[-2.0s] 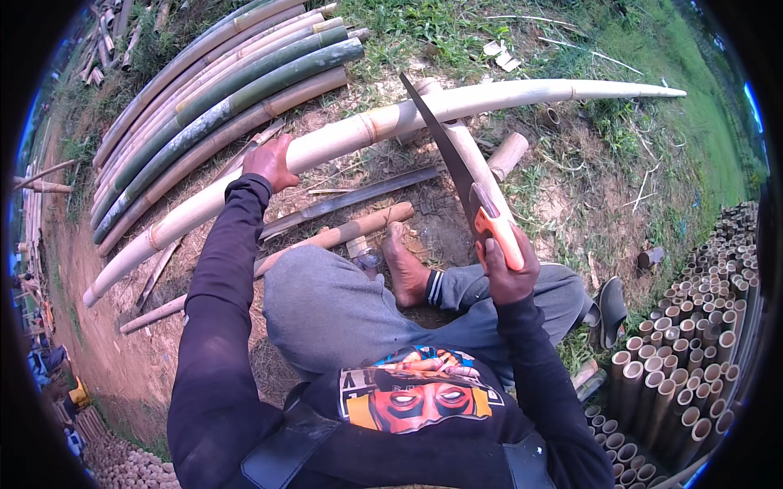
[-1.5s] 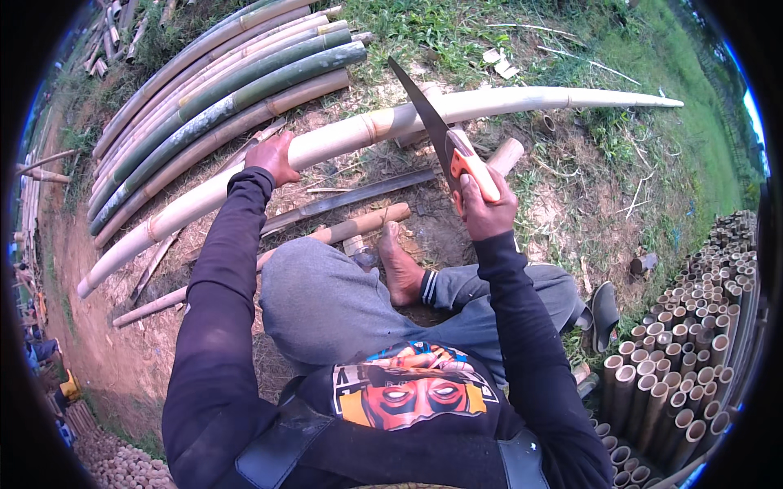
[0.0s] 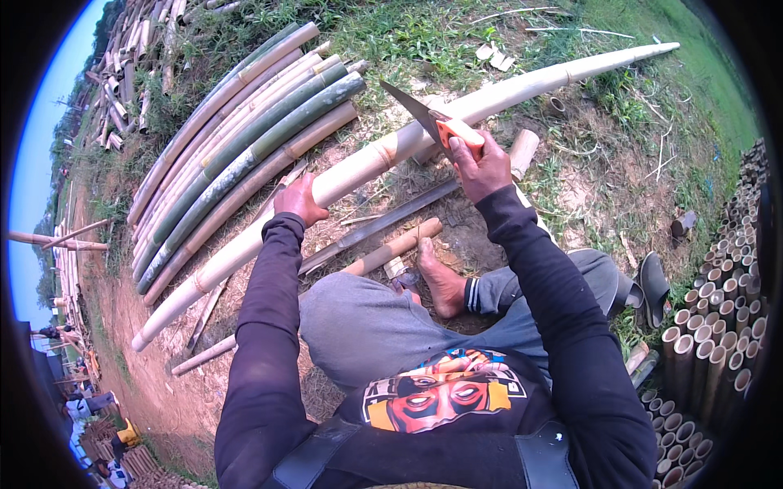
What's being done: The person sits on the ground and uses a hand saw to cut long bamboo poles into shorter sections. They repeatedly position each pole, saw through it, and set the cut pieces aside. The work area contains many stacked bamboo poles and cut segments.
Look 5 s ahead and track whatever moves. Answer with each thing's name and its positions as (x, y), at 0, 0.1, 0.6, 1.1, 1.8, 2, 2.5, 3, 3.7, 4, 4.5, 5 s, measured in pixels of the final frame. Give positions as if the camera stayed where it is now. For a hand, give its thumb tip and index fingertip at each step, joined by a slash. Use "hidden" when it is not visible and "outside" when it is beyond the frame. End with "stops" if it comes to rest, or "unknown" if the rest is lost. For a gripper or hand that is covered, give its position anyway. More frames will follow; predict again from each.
hand saw with orange handle: (436, 125) (469, 167) (426, 116) (417, 110) (438, 135) (493, 213) (473, 184) (439, 139) (484, 202) (423, 120) (442, 143) (472, 184)
right hand: (457, 147)/(466, 137) (494, 201)/(502, 185) (445, 138)/(458, 132) (438, 130)/(449, 125) (462, 166)/(468, 156) (518, 261)/(523, 243) (494, 227)/(500, 210) (461, 174)/(469, 162) (505, 246)/(512, 229) (442, 141)/(453, 134) (464, 176)/(474, 168) (493, 224)/(500, 211)

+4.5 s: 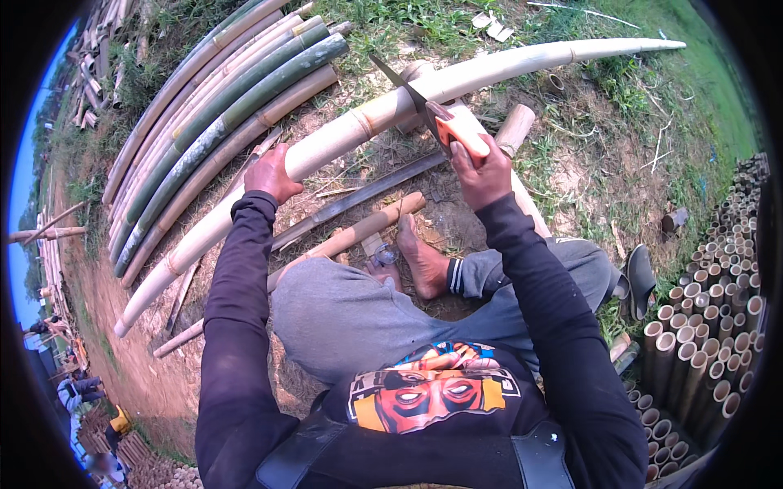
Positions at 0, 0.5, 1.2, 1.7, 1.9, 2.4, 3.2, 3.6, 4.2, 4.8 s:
hand saw with orange handle: (431, 114) (455, 160) (413, 91) (421, 120) (410, 94) (404, 87) (451, 177) (413, 125) (348, 205) (348, 205)
thick pale bamboo section: (301, 159) (303, 160) (303, 160) (305, 167) (307, 165) (309, 165) (312, 169) (311, 169) (293, 252) (250, 184)
long green and pale bamboo pole: (541, 55) (539, 56) (545, 54) (532, 52) (543, 53) (544, 55) (527, 55) (532, 55) (501, 51) (501, 51)
left hand: (298, 186)/(284, 151) (297, 186)/(286, 153) (299, 186)/(286, 151) (299, 189)/(287, 152) (303, 189)/(290, 154) (306, 192)/(293, 156) (306, 193)/(294, 158) (304, 191)/(293, 156) (269, 261)/(233, 259) (186, 205)/(198, 207)
right hand: (454, 151)/(465, 143) (484, 207)/(492, 193) (435, 128)/(447, 122) (463, 176)/(471, 167) (431, 137)/(443, 130) (423, 124)/(436, 117) (492, 243)/(500, 232) (440, 168)/(450, 164) (458, 146)/(454, 147) (439, 86)/(431, 93)

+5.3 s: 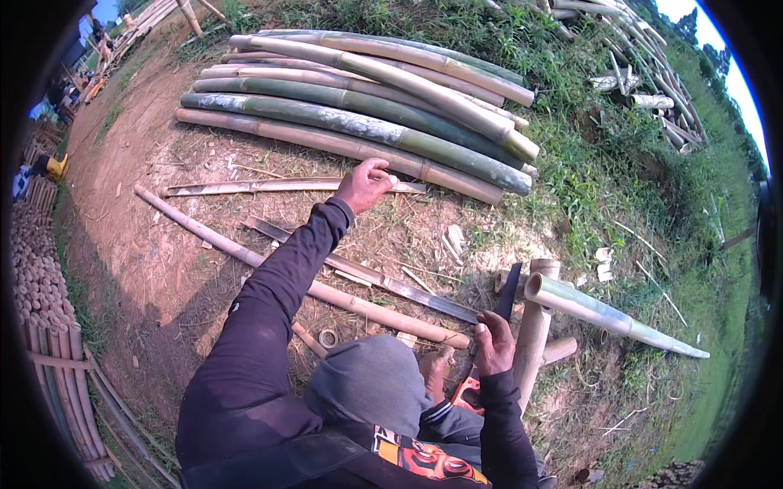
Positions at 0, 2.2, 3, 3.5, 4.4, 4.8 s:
hand saw with orange handle: (503, 306) (491, 355) stops
long green and pale bamboo pole: (618, 322) (618, 322) (483, 269) (513, 282) (480, 279) (480, 279)
thin tan bamboo stick: (306, 287) (312, 289) (346, 320) (354, 336) (278, 287) (310, 227)
left hand: (395, 180)/(387, 163) (357, 317)/(368, 302) (420, 258)/(440, 233) (399, 251)/(426, 219) (334, 325)/(349, 308) (358, 255)/(375, 240)
right hand: (481, 326)/(486, 313) (454, 400)/(462, 394) (452, 365)/(456, 360) (434, 373)/(434, 361) (453, 379)/(455, 355) (510, 322)/(514, 296)

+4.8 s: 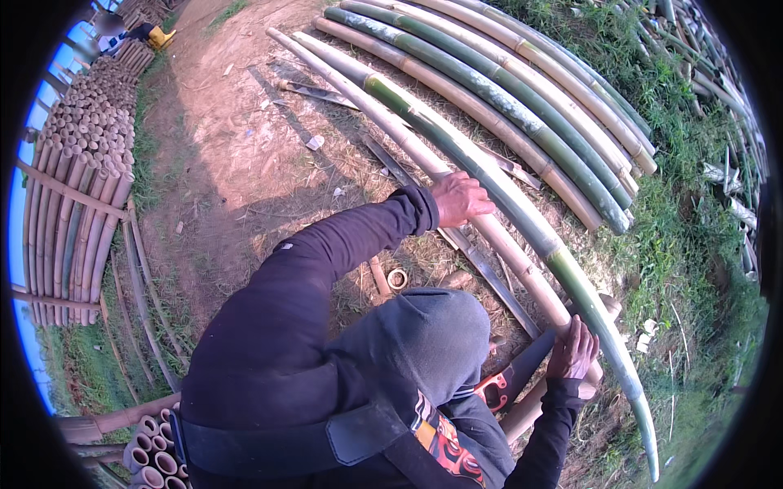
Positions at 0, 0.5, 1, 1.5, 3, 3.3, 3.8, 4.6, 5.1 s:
hand saw with orange handle: (524, 364) (524, 364) (524, 364) (524, 364) (531, 356) (552, 395) (583, 445) (595, 408) (604, 402)
long green and pale bamboo pole: (520, 210) (520, 210) (520, 210) (520, 210) (600, 330) (603, 335) stops
thin tan bamboo stick: (434, 169) (478, 156) (493, 163) (523, 213) (560, 246) stops
left hand: (466, 214)/(489, 208) (511, 215)/(532, 209) (515, 212)/(538, 202) (501, 217)/(520, 205) (535, 239)/(546, 223) (539, 241)/(544, 224) (536, 238)/(544, 223) stops
right hand: (561, 339)/(577, 317) (598, 335)/(611, 310) (599, 325)/(612, 301) (592, 321)/(606, 298) (487, 373)/(495, 373) (505, 407)/(508, 401) (534, 473)/(550, 468) (568, 421)/(582, 420) (569, 416)/(583, 415)

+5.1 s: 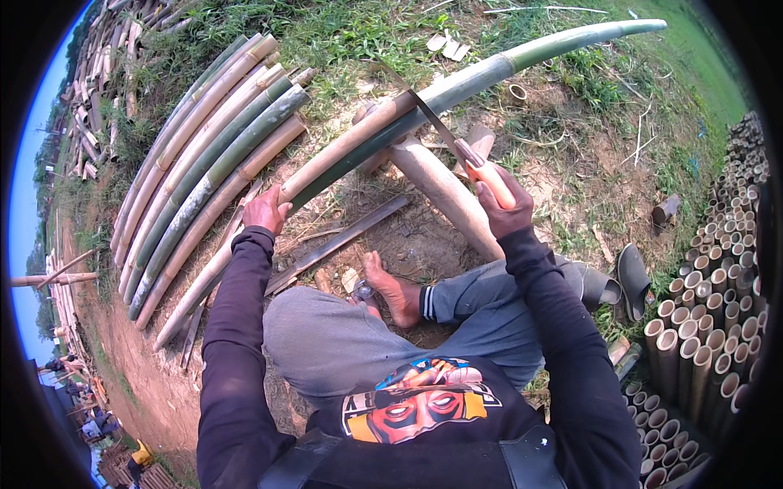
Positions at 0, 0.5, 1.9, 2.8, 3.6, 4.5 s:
hand saw with orange handle: (455, 144) (440, 126) (378, 159) (387, 164) (422, 207) (374, 149)
long green and pale bamboo pole: (398, 128) (384, 127) (347, 160) stops
thin tan bamboo stick: (294, 185) (317, 263) (298, 280) stops
left hand: (289, 206)/(276, 197) (322, 249)/(297, 217) (297, 236)/(283, 207) (303, 229)/(287, 204) stops
right hand: (478, 188)/(485, 164) (466, 172)/(475, 149) (412, 200)/(422, 170) (425, 211)/(435, 184) (467, 267)/(477, 236) (406, 186)/(414, 161)

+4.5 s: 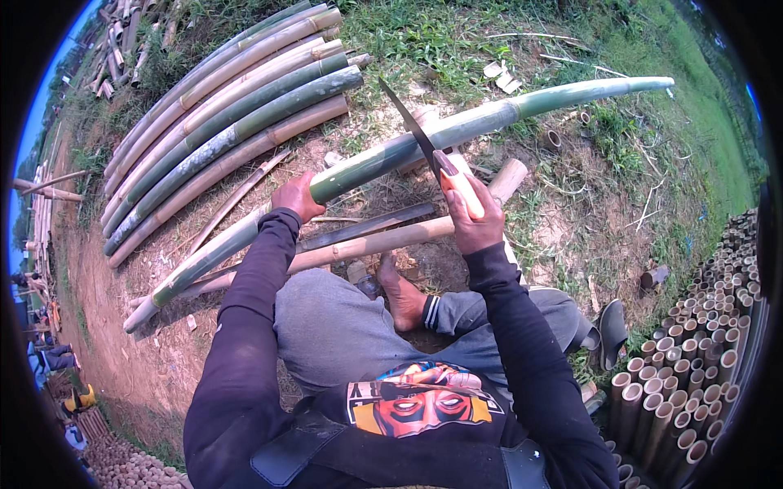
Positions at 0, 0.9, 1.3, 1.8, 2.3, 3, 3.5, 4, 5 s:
hand saw with orange handle: (432, 153) (424, 141) (432, 154) (460, 211) (470, 233) (441, 173) (462, 217) (457, 216) (452, 212)
right hand: (452, 196)/(465, 175) (445, 182)/(462, 161) (452, 188)/(468, 168) (486, 264)/(503, 238) (495, 300)/(510, 273) (459, 218)/(476, 194) (479, 273)/(496, 248) (477, 282)/(494, 257) (479, 277)/(493, 250)

